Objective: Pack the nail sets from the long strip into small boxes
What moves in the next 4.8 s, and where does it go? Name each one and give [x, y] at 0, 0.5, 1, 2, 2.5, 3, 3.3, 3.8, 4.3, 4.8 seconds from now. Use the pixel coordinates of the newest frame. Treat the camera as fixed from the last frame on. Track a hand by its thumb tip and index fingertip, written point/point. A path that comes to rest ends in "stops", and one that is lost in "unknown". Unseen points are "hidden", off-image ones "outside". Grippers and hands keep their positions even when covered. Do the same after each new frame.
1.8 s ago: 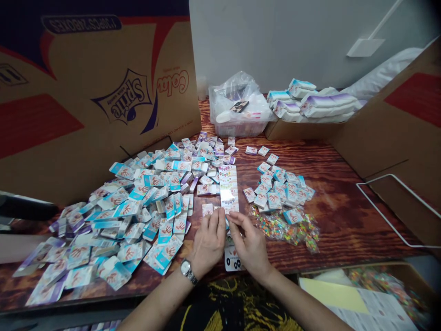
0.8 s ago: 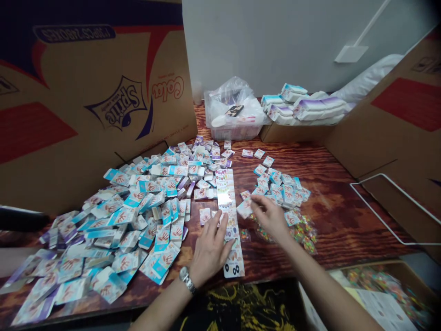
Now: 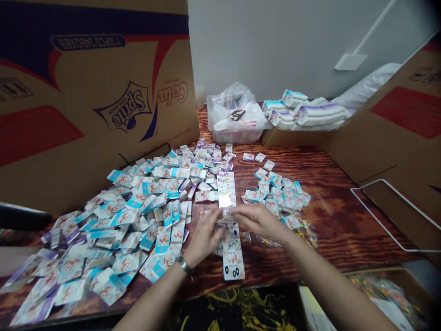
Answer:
long nail sticker strip: [228, 222] [224, 231] [225, 232] [246, 234] [246, 219] [224, 219] [222, 222] hidden hidden hidden
small purple and white box: [203, 196] [203, 196] [203, 196] [203, 196] [210, 199] [217, 221] [215, 223] [215, 227] [216, 232] [219, 229]
left hand: [226, 229]/[225, 216] [217, 219]/[221, 218] [224, 233]/[222, 225] [202, 212]/[207, 203] [206, 205]/[209, 193] [209, 228]/[215, 211] [207, 231]/[215, 213] [211, 238]/[217, 221] [214, 237]/[218, 221] [215, 236]/[221, 218]
right hand: [235, 215]/[225, 213] [227, 248]/[218, 250] [229, 237]/[221, 235] [246, 235]/[247, 240] [244, 221]/[243, 212] [226, 221]/[225, 221] [232, 225]/[225, 226] [228, 234]/[229, 236] [229, 236]/[220, 235] [227, 225]/[226, 220]

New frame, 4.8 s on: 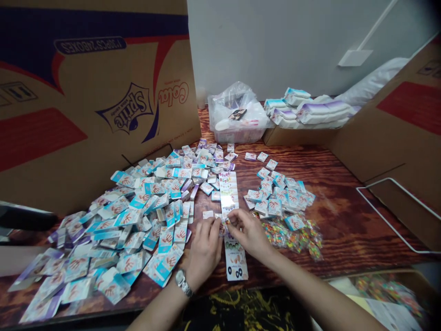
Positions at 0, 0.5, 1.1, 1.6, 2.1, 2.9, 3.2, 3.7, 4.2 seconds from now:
small purple and white box: [223, 229] [224, 228] [226, 228] [230, 226] [226, 226] [260, 212] [262, 207] hidden hidden
small purple and white box: hidden hidden hidden hidden hidden hidden hidden [204, 202] [206, 228]
left hand: [218, 236]/[224, 218] [219, 234]/[224, 216] [222, 240]/[235, 224] [223, 236]/[230, 220] [221, 236]/[224, 216] [223, 213]/[221, 196] [204, 189]/[206, 181] [200, 203]/[202, 193] [218, 232]/[223, 222]
right hand: [230, 225]/[229, 220] [231, 224]/[228, 224] [233, 234]/[230, 222] [236, 227]/[230, 223] [231, 225]/[229, 222] [266, 206]/[265, 199] [282, 195]/[279, 184] [231, 221]/[226, 201] [230, 219]/[226, 205]

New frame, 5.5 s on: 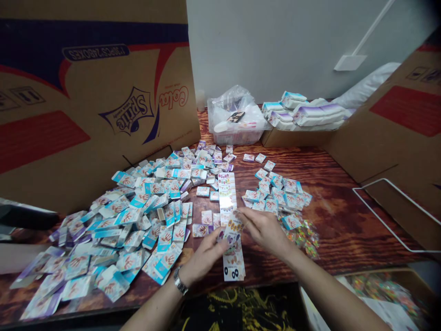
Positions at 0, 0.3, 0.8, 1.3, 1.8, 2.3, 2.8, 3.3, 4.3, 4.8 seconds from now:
long nail sticker strip: [232, 232] [218, 232] [228, 245] [252, 239] [255, 236] [255, 231] [247, 235] [239, 235] [226, 232] hidden
small purple and white box: [201, 231] [201, 231] [201, 231] [201, 231] [205, 231] [208, 232] [210, 237] [217, 235] [222, 238] [223, 238]
left hand: [228, 239]/[232, 231] [224, 245]/[224, 231] [227, 248]/[230, 247] [213, 239]/[214, 232] [199, 235]/[202, 222] [201, 238]/[206, 225] [219, 245]/[217, 234] [216, 247]/[216, 223] [219, 245]/[221, 224] [218, 245]/[221, 224]
right hand: [240, 216]/[234, 218] [230, 250]/[219, 238] [228, 248]/[225, 239] [254, 240]/[252, 241] [255, 234]/[253, 228] [254, 231]/[255, 228] [244, 237]/[245, 238] [237, 236]/[238, 237] [233, 236]/[227, 233] [234, 242]/[223, 234]

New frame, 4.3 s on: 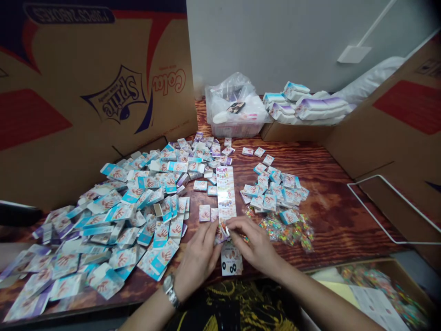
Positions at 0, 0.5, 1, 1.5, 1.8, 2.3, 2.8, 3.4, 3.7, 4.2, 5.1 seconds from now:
small purple and white box: [221, 234] [223, 234] [226, 229] [224, 228] [223, 229] [263, 186] hidden hidden hidden hidden hidden
long nail sticker strip: [227, 214] [227, 214] [227, 214] [227, 214] [227, 214] [227, 214] [229, 219] [225, 235] [226, 230] [231, 237] [249, 237]
left hand: [218, 242]/[221, 221] [218, 242]/[221, 221] [221, 243]/[229, 227] [220, 242]/[223, 221] [218, 239]/[221, 218] [228, 244]/[230, 232] [225, 236]/[220, 213] [212, 214]/[220, 214] [222, 226]/[225, 227] [230, 238]/[229, 227] [219, 234]/[221, 227]
right hand: [234, 234]/[228, 230] [234, 240]/[224, 232] [232, 231]/[231, 218] [229, 228]/[225, 225] [229, 241]/[221, 224] [260, 199]/[257, 190] [229, 216]/[223, 212] [227, 255]/[220, 256] [230, 227]/[224, 215] [234, 249]/[227, 241] [252, 242]/[247, 239]

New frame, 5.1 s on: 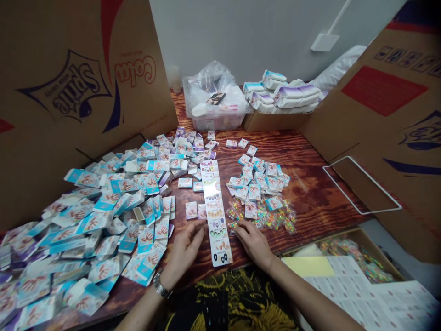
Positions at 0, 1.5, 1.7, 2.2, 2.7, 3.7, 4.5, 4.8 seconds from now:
long nail sticker strip: [236, 227] [218, 216] [214, 214] [206, 215] [205, 223] hidden hidden hidden
small blue and white box: hidden hidden [174, 176] [191, 212] [191, 218] [203, 224] [208, 222] [207, 226]
left hand: [204, 230]/[207, 222] [178, 198]/[183, 192] [167, 187]/[170, 179] [182, 204]/[184, 204] [188, 213]/[189, 211] [196, 233]/[202, 214] [200, 233]/[208, 214] [200, 232]/[207, 214]
right hand: [239, 232]/[235, 230] [226, 219]/[219, 212] [220, 215]/[214, 211] [217, 218]/[205, 217] [217, 222]/[204, 220] [210, 220]/[206, 218] [210, 223]/[211, 214] [212, 223]/[213, 212]

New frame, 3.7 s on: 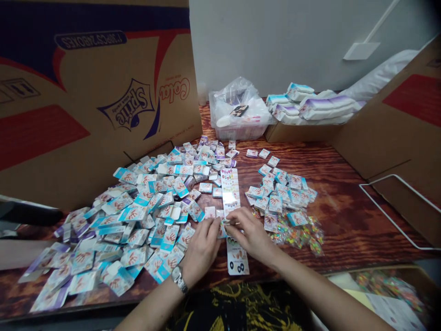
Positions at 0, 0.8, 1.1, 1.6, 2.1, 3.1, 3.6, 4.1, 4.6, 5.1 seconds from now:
small blue and white box: [223, 228] [227, 227] [226, 231] [226, 227] [231, 224] [237, 226] hidden hidden hidden hidden
long nail sticker strip: [233, 216] [233, 216] [233, 216] [233, 216] [233, 216] [233, 216] [233, 216] [233, 217] [234, 227] [226, 232]
left hand: [215, 236]/[222, 218] [218, 237]/[228, 219] [219, 236]/[227, 218] [221, 238]/[232, 226] [221, 235]/[229, 223] [234, 238]/[229, 212] [236, 246]/[238, 230] [233, 236]/[236, 238] [231, 235]/[235, 225] [225, 231]/[228, 222]
right hand: [230, 225]/[226, 222] [230, 228]/[231, 219] [231, 228]/[233, 218] [232, 228]/[229, 218] [232, 227]/[232, 216] [244, 221]/[238, 211] [242, 202]/[239, 186] [235, 213]/[228, 207] [240, 213]/[233, 212] [232, 240]/[223, 238]

